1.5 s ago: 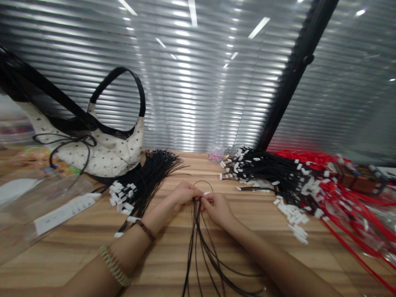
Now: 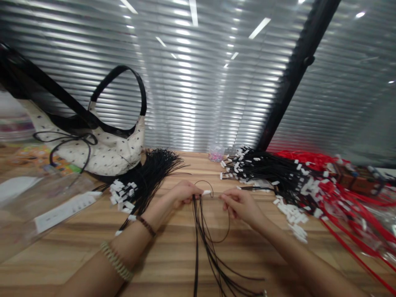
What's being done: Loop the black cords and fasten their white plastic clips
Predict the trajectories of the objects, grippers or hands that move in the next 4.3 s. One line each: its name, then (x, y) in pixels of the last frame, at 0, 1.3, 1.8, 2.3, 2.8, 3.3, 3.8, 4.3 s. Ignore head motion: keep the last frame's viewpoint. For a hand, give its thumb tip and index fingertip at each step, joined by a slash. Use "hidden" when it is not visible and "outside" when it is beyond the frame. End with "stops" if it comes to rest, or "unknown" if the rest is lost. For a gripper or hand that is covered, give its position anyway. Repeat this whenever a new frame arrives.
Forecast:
bunch of black cords with white clips: (199, 219) (199, 219) (198, 219) (197, 219) (197, 220) (197, 210) (198, 216) (196, 220)
left hand: (206, 192)/(198, 197) (205, 190)/(198, 196) (205, 192)/(198, 195) (205, 193)/(200, 198) (204, 193)/(199, 198) (201, 180)/(198, 184) (209, 187)/(204, 192) (205, 192)/(197, 197)
right hand: (221, 195)/(220, 201) (211, 196)/(213, 203) (212, 197)/(212, 201) (211, 196)/(212, 200) (210, 196)/(211, 201) (220, 204)/(221, 214) (215, 165)/(206, 178) (208, 190)/(207, 190)

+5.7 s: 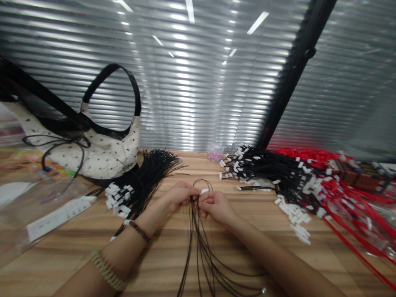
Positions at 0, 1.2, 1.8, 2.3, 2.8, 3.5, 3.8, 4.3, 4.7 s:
right hand: (198, 205)/(199, 204) (233, 183)/(229, 195) (213, 202)/(213, 213) (212, 203)/(215, 213) (210, 206)/(209, 210) (208, 204)/(202, 203) (207, 200)/(208, 204) (209, 200)/(203, 199) (209, 200)/(203, 199)

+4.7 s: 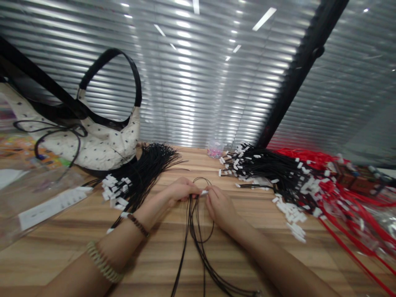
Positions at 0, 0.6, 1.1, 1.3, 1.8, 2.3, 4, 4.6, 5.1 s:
bunch of black cords with white clips: (192, 219) (194, 218) (194, 219) (194, 218) (194, 206) (195, 216) stops
left hand: (206, 191)/(196, 197) (201, 190)/(195, 195) (203, 191)/(196, 197) (203, 191)/(197, 196) (199, 174)/(196, 179) (209, 189)/(206, 193) unknown
right hand: (208, 196)/(202, 194) (209, 195)/(203, 191) (208, 196)/(202, 193) (208, 194)/(203, 193) (213, 199)/(213, 200) (225, 174)/(212, 178) (238, 181)/(228, 191) (209, 193)/(207, 203) (209, 191)/(208, 202)

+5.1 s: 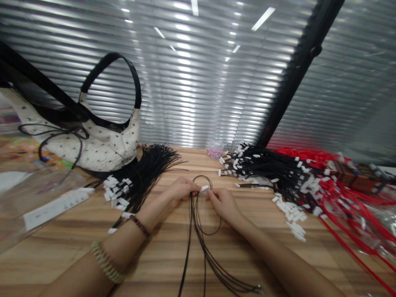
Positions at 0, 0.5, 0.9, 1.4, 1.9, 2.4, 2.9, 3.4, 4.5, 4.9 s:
bunch of black cords with white clips: (195, 217) (194, 217) (193, 219) (193, 219) (195, 212) (198, 203) (196, 224) (196, 217) stops
left hand: (203, 188)/(197, 194) (203, 189)/(197, 195) (203, 191)/(197, 196) (205, 191)/(198, 198) (200, 183)/(196, 186) (196, 173)/(197, 173) (209, 201)/(205, 207) (202, 190)/(198, 196) stops
right hand: (208, 191)/(208, 202) (209, 192)/(210, 196) (210, 192)/(210, 196) (209, 194)/(207, 196) (209, 195)/(211, 198) (217, 203)/(210, 200) (217, 183)/(210, 176) (198, 202)/(200, 211) (205, 203)/(206, 206) (246, 233)/(236, 240)

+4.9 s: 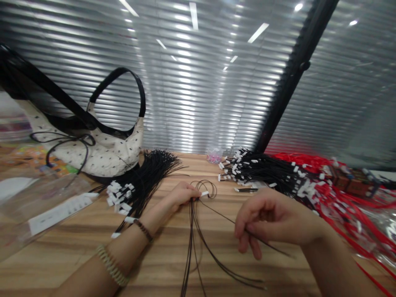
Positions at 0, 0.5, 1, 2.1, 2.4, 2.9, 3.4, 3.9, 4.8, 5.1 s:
bunch of black cords with white clips: (195, 221) (194, 221) (193, 220) (193, 221) (193, 221) (193, 221) (193, 222) (193, 222) (191, 220) (191, 213)
left hand: (204, 195)/(198, 199) (201, 193)/(196, 198) (201, 192)/(196, 195) (201, 192)/(196, 196) (201, 192)/(196, 196) (201, 191)/(195, 195) (201, 191)/(196, 196) (201, 193)/(196, 196) (200, 193)/(196, 195) (198, 181)/(194, 185)
right hand: (244, 232)/(236, 239) (209, 199)/(211, 210) (210, 198)/(210, 207) (209, 202)/(209, 210) (211, 200)/(210, 209) (210, 202)/(211, 209) (210, 203)/(209, 209) (209, 203)/(208, 207) (208, 202)/(202, 198) (209, 201)/(210, 209)

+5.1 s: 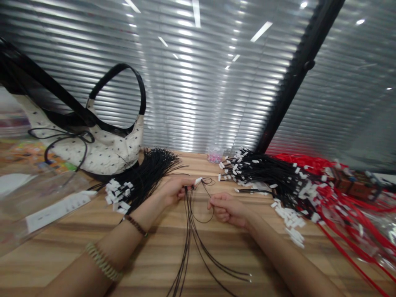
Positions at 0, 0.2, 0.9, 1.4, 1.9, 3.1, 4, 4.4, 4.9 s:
bunch of black cords with white clips: (190, 213) (191, 206) (193, 224) (193, 223) (191, 224) (191, 218) stops
left hand: (198, 181)/(194, 185) (197, 174)/(196, 176) (205, 199)/(203, 204) (202, 197)/(198, 202) unknown
right hand: (209, 202)/(210, 210) (215, 200)/(212, 205) (212, 196)/(210, 183) (196, 218)/(192, 220) (227, 185)/(219, 187) (212, 202)/(212, 214) (213, 202)/(211, 212) (212, 203)/(211, 213) (213, 200)/(211, 209)

